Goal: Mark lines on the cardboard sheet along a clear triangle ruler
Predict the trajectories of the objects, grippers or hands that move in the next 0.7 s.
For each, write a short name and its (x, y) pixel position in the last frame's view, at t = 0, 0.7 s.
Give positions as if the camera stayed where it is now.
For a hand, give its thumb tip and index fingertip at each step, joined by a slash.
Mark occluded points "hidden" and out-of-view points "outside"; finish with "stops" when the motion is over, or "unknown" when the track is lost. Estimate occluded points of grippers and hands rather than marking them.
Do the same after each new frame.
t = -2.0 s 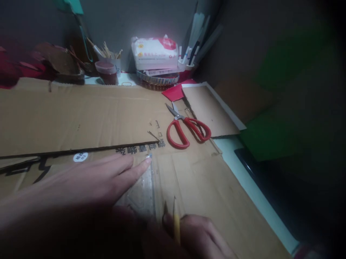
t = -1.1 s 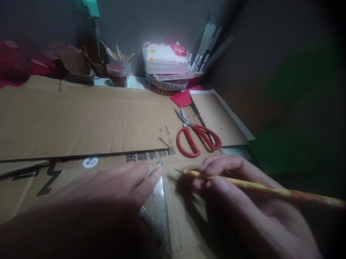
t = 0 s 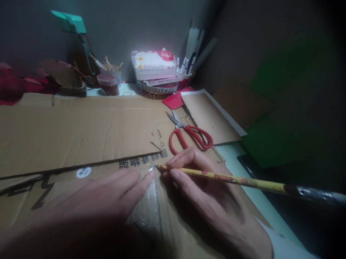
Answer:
yellow pencil: (243, 182) (250, 196)
left hand: (126, 213)/(154, 174) (131, 220)/(151, 172)
right hand: (175, 168)/(175, 177) (180, 173)/(181, 188)

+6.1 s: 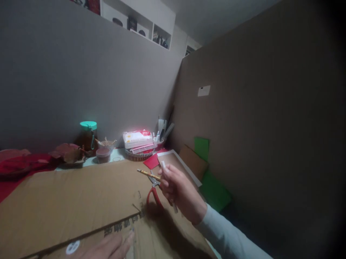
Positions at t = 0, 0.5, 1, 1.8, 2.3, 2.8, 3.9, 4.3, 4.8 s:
white dual-tip marker: (170, 189) (159, 181) (162, 176) (164, 207) (168, 252) (167, 213) (161, 223) (162, 223) (164, 225)
small white marker cap: (163, 164) (158, 178) (160, 173) (137, 173) stops
right hand: (162, 166)/(160, 175) (154, 178)/(156, 188) (156, 176)/(159, 181) (153, 183)/(154, 178) (163, 228)/(156, 231) (152, 215)/(156, 223) (148, 224)/(144, 230) (149, 223)/(147, 231) (149, 226)/(151, 241)

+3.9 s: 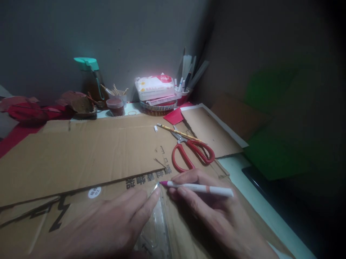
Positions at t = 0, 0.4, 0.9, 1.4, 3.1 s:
white dual-tip marker: (197, 188) (199, 189) (202, 191) (207, 196) (234, 247)
left hand: (134, 245)/(161, 189) (139, 234)/(161, 190) (134, 228)/(162, 189) (132, 234)/(164, 188) (144, 232)/(158, 188)
right hand: (177, 186)/(171, 191) (178, 185)/(176, 192) (179, 188)/(183, 206) (183, 194)/(187, 211) (196, 237)/outside

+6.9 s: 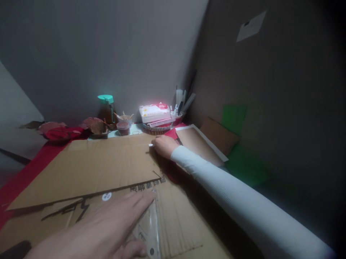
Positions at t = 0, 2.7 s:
right hand: (153, 152)/(154, 147) outside

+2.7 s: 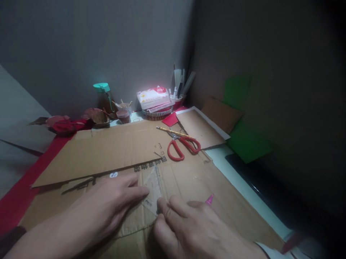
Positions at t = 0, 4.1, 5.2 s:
white dual-tip marker: (209, 201) hidden (74, 178)

